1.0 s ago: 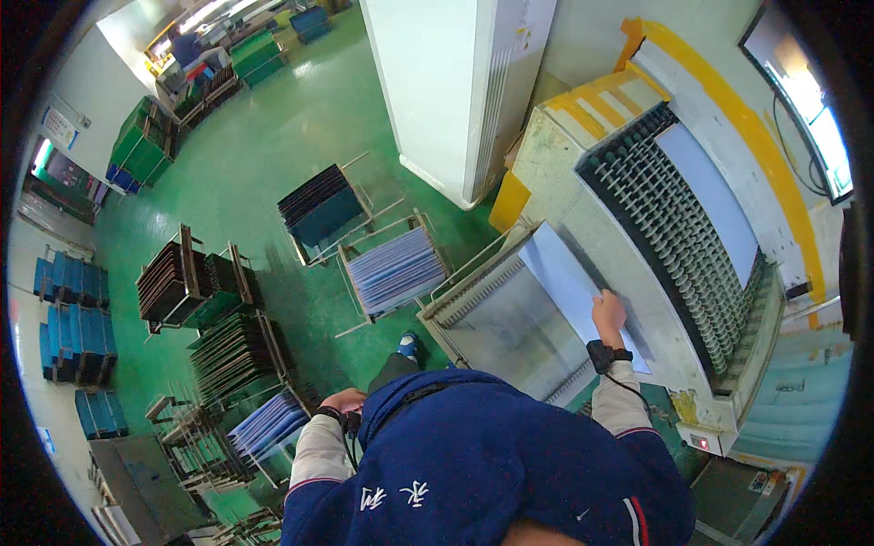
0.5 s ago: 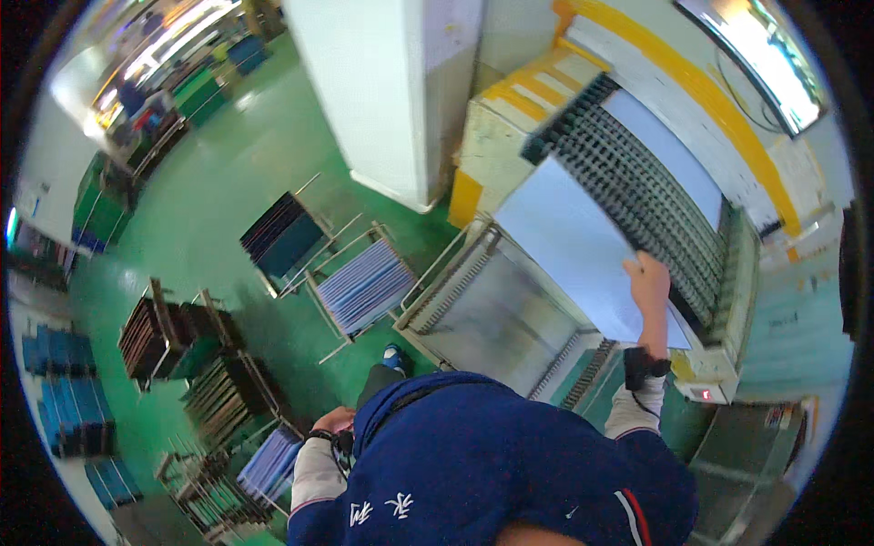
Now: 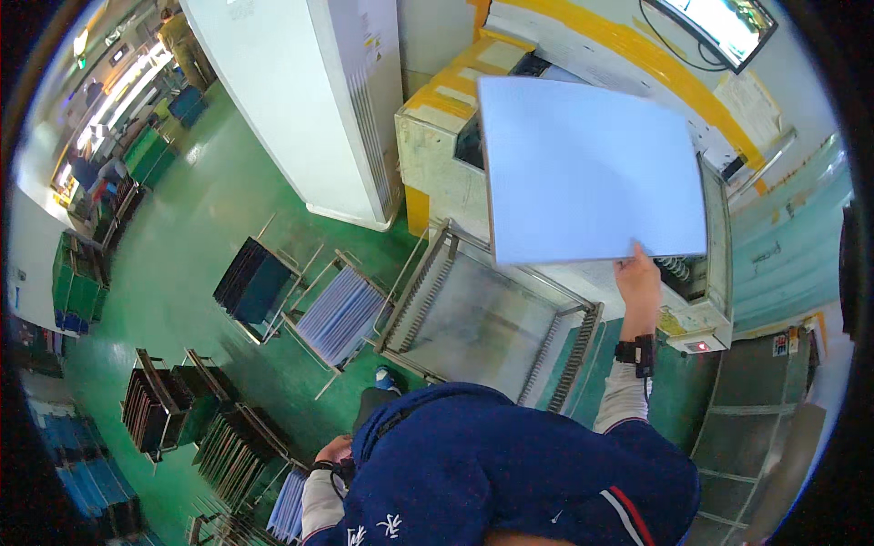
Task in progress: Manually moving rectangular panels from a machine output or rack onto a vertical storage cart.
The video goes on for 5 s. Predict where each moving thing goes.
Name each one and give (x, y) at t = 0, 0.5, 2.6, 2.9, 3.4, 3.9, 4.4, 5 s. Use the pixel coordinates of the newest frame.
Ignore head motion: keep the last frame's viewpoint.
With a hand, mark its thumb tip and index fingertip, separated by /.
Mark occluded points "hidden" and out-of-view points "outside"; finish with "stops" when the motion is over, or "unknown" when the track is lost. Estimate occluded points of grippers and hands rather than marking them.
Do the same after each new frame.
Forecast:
light blue rectangular panel: (590, 171) (592, 188) (520, 153) (520, 153) hidden hidden hidden hidden
empty slotted metal rack: (489, 321) (489, 321) (461, 320) (467, 319) (458, 302) (474, 309) (467, 315) (462, 315)
left hand: (360, 443)/(361, 445) (365, 446)/(363, 443) (253, 427)/(256, 425) (254, 373)/(257, 374) (363, 318)/(368, 315) (424, 384)/(410, 383) (440, 391)/(429, 396) (438, 392)/(433, 401)
right hand: (641, 246)/(635, 237) (606, 244)/(596, 246) (415, 322)/(435, 322) (423, 330)/(441, 331) (395, 335)/(417, 333) (495, 249)/(501, 264) (496, 254)/(505, 261) (491, 250)/(493, 250)

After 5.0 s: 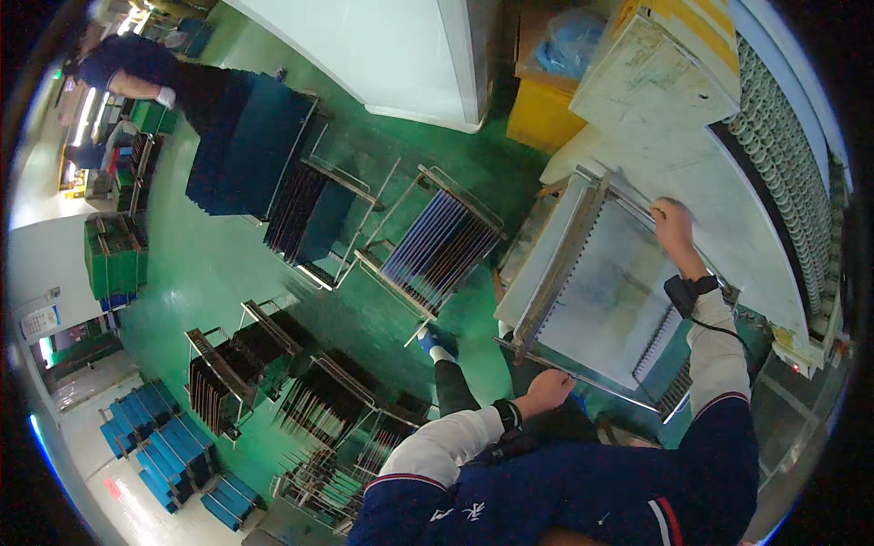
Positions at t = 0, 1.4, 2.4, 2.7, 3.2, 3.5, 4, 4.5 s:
empty slotted metal rack: (615, 293) (629, 308) (624, 303) (633, 303) (643, 311) (622, 307) (625, 318) (561, 355)
left hand: (574, 380)/(564, 386) (566, 387)/(556, 398) (405, 395)/(407, 399) (403, 402)/(406, 403) (429, 345)/(429, 350) (529, 309)/(508, 286) (541, 337)/(541, 347) (464, 412)/(471, 409)
right hand: (654, 210)/(656, 209) (578, 382)/(583, 391) (580, 378)/(583, 376) (581, 370)/(586, 366) (587, 379)/(588, 373) (681, 366)/(689, 359) (679, 343)/(674, 350) (648, 324)/(649, 330)

